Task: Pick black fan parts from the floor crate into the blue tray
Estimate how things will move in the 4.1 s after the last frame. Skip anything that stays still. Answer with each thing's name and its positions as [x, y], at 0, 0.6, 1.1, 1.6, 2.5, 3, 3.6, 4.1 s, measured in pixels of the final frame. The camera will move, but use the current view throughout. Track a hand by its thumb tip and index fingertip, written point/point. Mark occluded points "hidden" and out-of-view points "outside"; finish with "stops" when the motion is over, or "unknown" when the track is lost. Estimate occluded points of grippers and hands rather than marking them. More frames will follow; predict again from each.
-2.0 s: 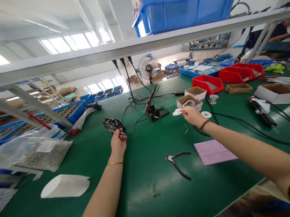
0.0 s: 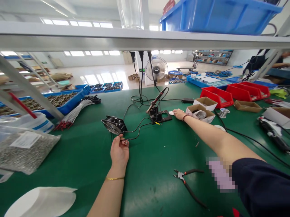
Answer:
crumpled white wiping tissue: [171, 113] [178, 107] [182, 102] [178, 118] [169, 124] [155, 154] [138, 148] [208, 136]
thin black fan cable: [131, 139] [132, 139] [134, 143] [133, 140] [133, 136] [132, 135] [132, 130] [134, 137]
left hand: [120, 135]/[120, 135] [121, 134]/[122, 135] [122, 136]/[123, 137] [122, 135]/[122, 136] [120, 133]/[122, 135] [119, 133]/[121, 135] [123, 129]/[125, 132] [169, 155]/[170, 156]

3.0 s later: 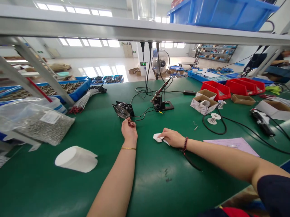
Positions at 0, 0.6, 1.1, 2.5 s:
crumpled white wiping tissue: [158, 137] [143, 132] [205, 119] [259, 145]
pink paper sheet: [232, 146] [232, 146] [232, 146] [238, 146]
left hand: [127, 117]/[128, 119] [131, 114]/[132, 117] [171, 135]/[172, 135] [214, 144]/[207, 132]
right hand: [163, 137]/[156, 138] [149, 133]/[142, 133] [203, 121]/[202, 121] [260, 140]/[257, 141]

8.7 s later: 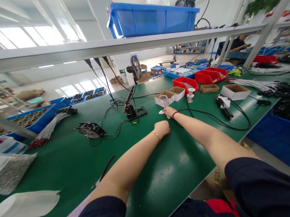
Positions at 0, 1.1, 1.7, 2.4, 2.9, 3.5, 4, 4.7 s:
crumpled white wiping tissue: [162, 112] [146, 127] [175, 123] [162, 120] [207, 180] [140, 130] [178, 184] [144, 207]
left hand: [167, 128]/[166, 127] [123, 137]/[122, 136] [190, 163]/[188, 162] [174, 190]/[173, 193] outside outside outside outside
right hand: [165, 113]/[162, 113] [149, 127]/[146, 127] [174, 123]/[171, 121] [166, 119]/[161, 119] [209, 173]/[207, 186] [142, 129]/[139, 130] [180, 177]/[181, 190] [149, 200]/[149, 211]

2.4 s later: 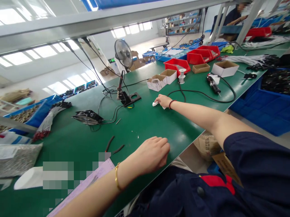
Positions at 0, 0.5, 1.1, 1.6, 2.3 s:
crumpled white wiping tissue: [155, 104] [194, 146] [135, 115] [171, 151] [144, 169]
left hand: [166, 153]/[165, 155] [113, 192]/[112, 198] [105, 198]/[106, 203] [111, 196]/[111, 203] [110, 197]/[110, 202]
right hand: [159, 102]/[155, 103] [196, 140]/[194, 149] [137, 114]/[134, 115] [173, 147]/[173, 155] [147, 165]/[147, 172]

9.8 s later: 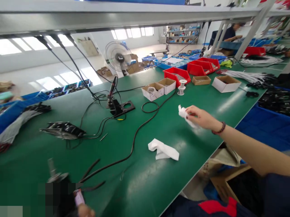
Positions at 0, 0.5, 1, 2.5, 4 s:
crumpled white wiping tissue: [184, 113] [154, 156] [168, 118] [152, 139] [152, 139]
black electric screwdriver: hidden [88, 207] [104, 208] [119, 206] outside
metal screwdriver bit: hidden [85, 147] [105, 148] [123, 168] [114, 161]
right hand: [186, 117]/[184, 117] [163, 150]/[156, 155] [164, 117]/[161, 114] [113, 184]/[123, 176] [117, 159]/[117, 159]

